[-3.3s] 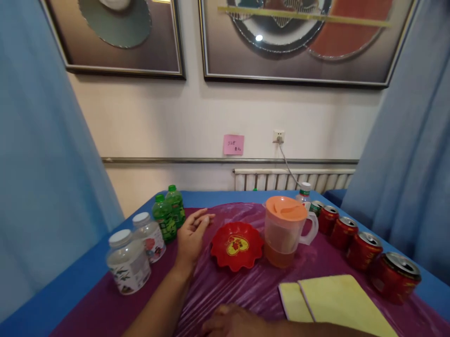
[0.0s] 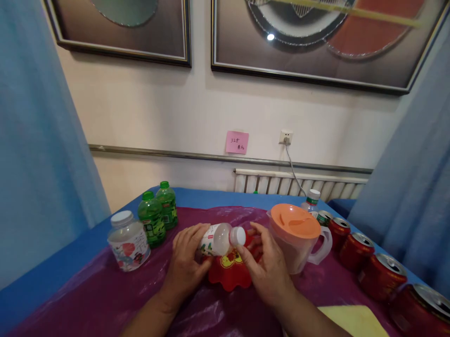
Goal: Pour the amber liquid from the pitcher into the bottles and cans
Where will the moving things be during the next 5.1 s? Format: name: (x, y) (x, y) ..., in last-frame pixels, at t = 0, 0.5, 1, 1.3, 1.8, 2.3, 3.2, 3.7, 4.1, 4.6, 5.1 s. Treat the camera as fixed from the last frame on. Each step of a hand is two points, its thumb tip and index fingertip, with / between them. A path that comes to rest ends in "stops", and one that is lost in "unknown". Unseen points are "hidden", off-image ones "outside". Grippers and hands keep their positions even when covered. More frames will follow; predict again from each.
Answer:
clear pitcher with orange lid: (292, 239) (292, 239) (292, 239) (292, 239) (292, 239) (292, 239) (292, 239) (292, 239) (286, 246) (284, 225) (270, 221)
small clear bottle with white leaf-print label: (217, 240) (224, 246) (224, 244) (225, 244) (223, 244) (215, 238) (222, 241) (220, 242) (221, 243) (221, 246) (220, 248)
white bottle cap: (238, 237) (248, 250) (246, 248) (247, 251) (245, 253) (250, 261) (249, 328) stops
left hand: (208, 252)/(209, 228) (214, 254)/(220, 233) (213, 253)/(217, 230) (213, 252)/(218, 231) (213, 252)/(215, 230) (215, 249)/(207, 226) (224, 251)/(216, 230) (222, 252)/(215, 229) (223, 256)/(217, 232) (226, 259)/(220, 235) (229, 262)/(222, 236)
right hand: (241, 247)/(249, 226) (244, 257)/(243, 247) (248, 263)/(244, 237) (243, 258)/(244, 244) (251, 263)/(238, 248) (249, 272)/(252, 249) outside/(255, 321) (322, 234)/(318, 243) (315, 217)/(320, 234) (292, 178)/(311, 196) (269, 176)/(291, 187)

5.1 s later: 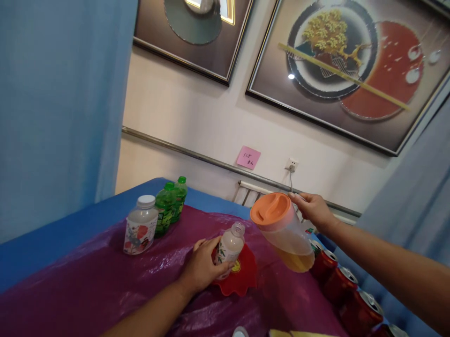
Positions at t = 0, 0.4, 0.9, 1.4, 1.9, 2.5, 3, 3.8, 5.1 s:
right hand: (287, 193)/(302, 208) (282, 194)/(299, 206) (280, 194)/(299, 205) (279, 194)/(300, 203) (278, 194)/(299, 203) (279, 193)/(302, 202) stops

